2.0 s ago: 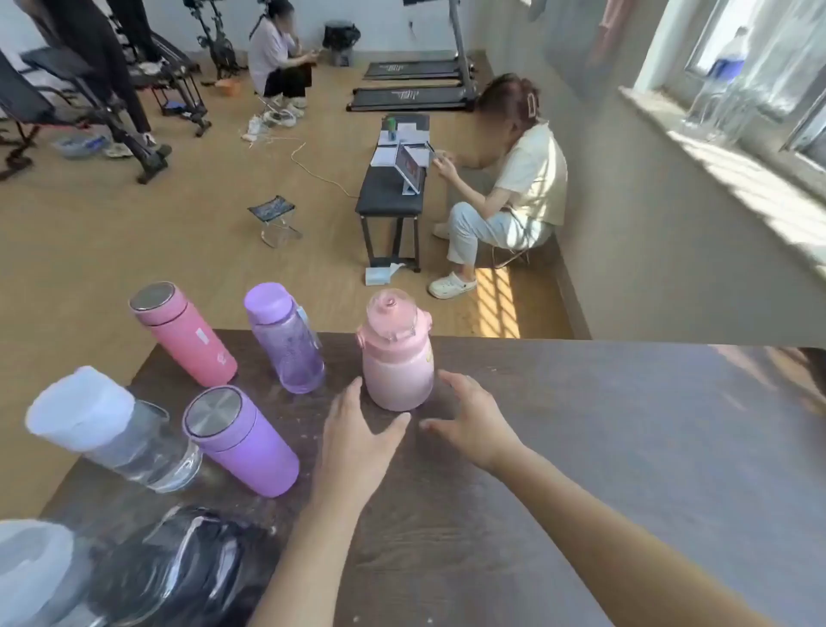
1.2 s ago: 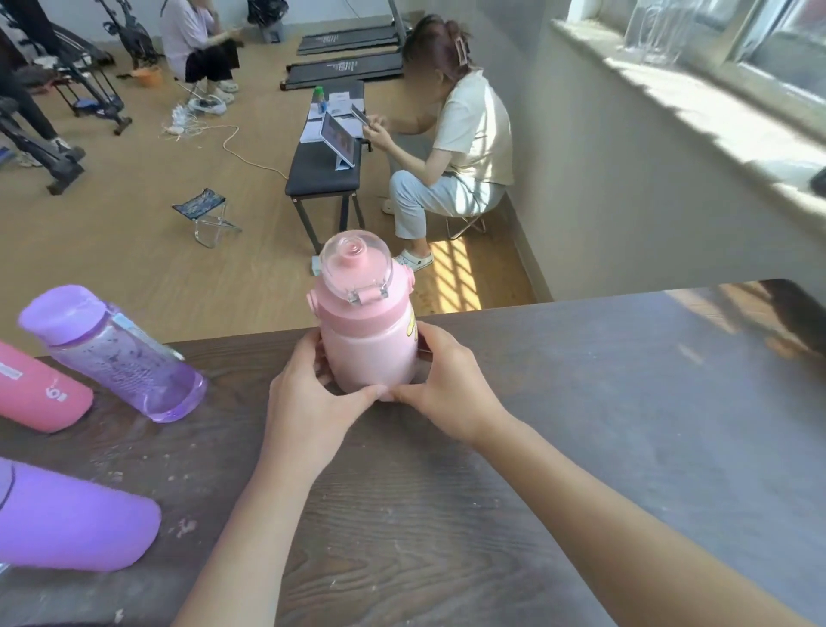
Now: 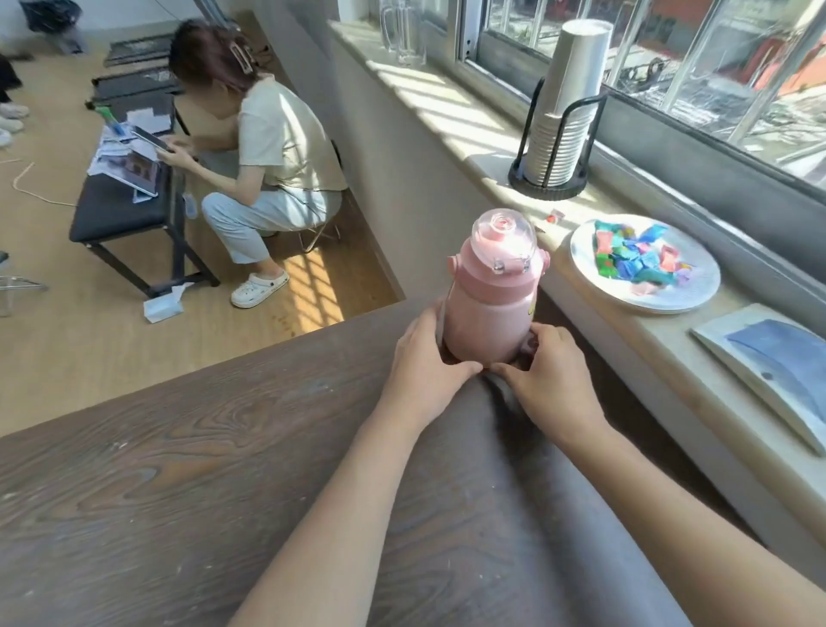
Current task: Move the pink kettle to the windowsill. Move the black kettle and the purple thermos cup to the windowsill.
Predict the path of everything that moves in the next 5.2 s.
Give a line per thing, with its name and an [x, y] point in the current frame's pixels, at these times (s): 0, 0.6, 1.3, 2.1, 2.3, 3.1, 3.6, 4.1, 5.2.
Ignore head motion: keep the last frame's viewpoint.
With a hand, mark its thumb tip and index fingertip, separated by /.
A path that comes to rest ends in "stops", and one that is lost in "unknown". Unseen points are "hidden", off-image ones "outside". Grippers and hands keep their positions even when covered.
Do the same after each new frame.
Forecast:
black kettle: outside outside outside outside outside outside [350, 449] [589, 377] [606, 403]
purple thermos cup: outside outside outside outside outside outside [505, 507] [753, 578] [747, 569]
left hand: [480, 362]/[442, 301] [116, 516]/[72, 457] outside outside outside outside [419, 541]/[328, 502] [621, 473]/[555, 408] [324, 547]/[298, 522]
right hand: [491, 371]/[514, 344] [175, 477]/[201, 411] outside outside outside outside/[55, 559] [467, 564]/[499, 510] [655, 619]/[704, 579] [437, 597]/[461, 574]

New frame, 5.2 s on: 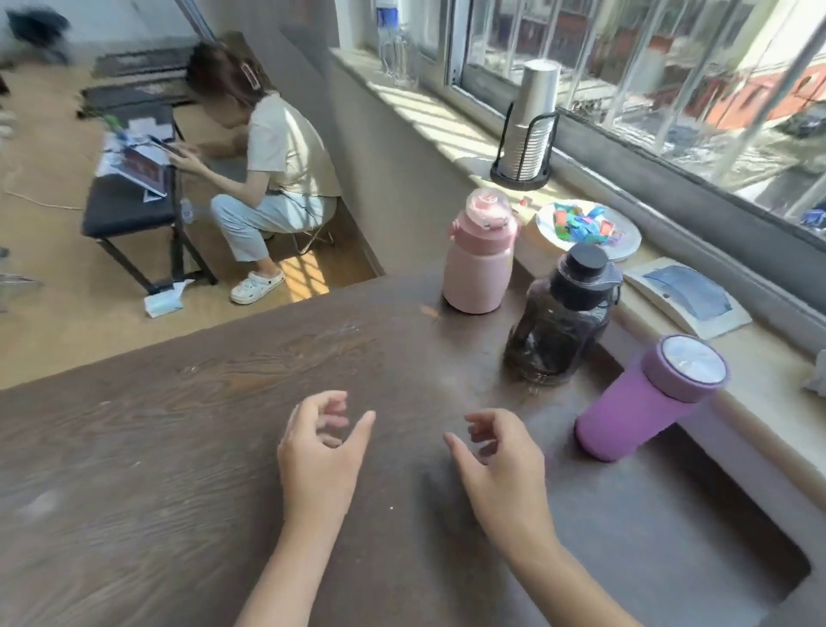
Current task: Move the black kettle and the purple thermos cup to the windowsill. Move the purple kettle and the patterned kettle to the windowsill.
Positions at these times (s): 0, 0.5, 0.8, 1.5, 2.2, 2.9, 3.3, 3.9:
translucent purple kettle: outside outside outside outside outside [471, 473] [721, 511] [778, 514]
patterned kettle with blue and yellow lid: outside outside outside outside outside [252, 357] [389, 292] [399, 252]
left hand: [367, 416]/[348, 398] outside outside outside outside [314, 413]/[275, 387] [420, 343]/[389, 327] [423, 298]/[390, 279]
right hand: [449, 441]/[465, 424] [23, 478]/[69, 415] outside outside outside/[6, 469] [436, 517]/[470, 497] [626, 544]/[686, 532] [663, 546]/[728, 534]

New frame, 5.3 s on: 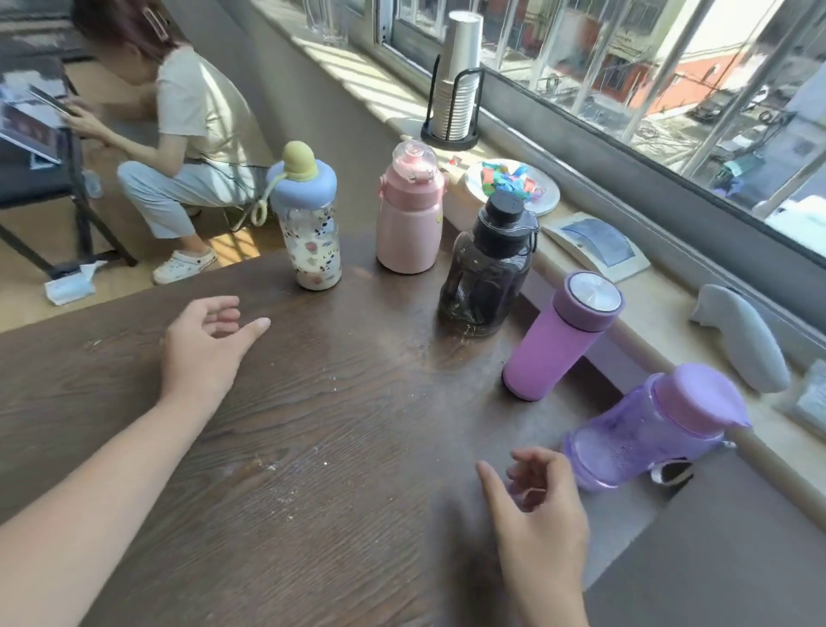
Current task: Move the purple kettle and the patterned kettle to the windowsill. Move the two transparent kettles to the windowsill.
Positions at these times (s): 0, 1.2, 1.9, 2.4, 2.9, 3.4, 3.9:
short transparent kettle with grey handle: hidden hidden outside outside [342, 275] [377, 281] [380, 294]
tall transparent kettle with white lid: outside outside outside [107, 342] [409, 346] [423, 374] [428, 381]
left hand: [266, 317]/[237, 300] outside outside [55, 407]/outside [367, 322]/[348, 319] [390, 322]/[363, 319] [331, 377]/[289, 346]
right hand: [475, 472]/[509, 461] outside outside [98, 430]/[146, 367] [385, 421]/[414, 376] [400, 444]/[430, 397] [401, 514]/[431, 475]

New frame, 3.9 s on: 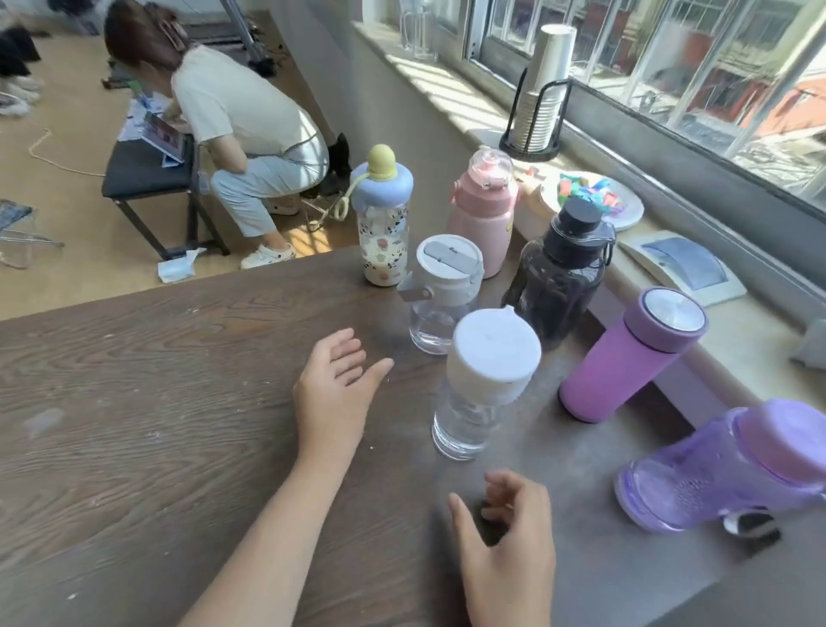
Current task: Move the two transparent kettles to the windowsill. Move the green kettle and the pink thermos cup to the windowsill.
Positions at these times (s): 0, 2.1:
left hand: [388, 366]/[353, 332] outside
right hand: [439, 511]/[474, 476] outside

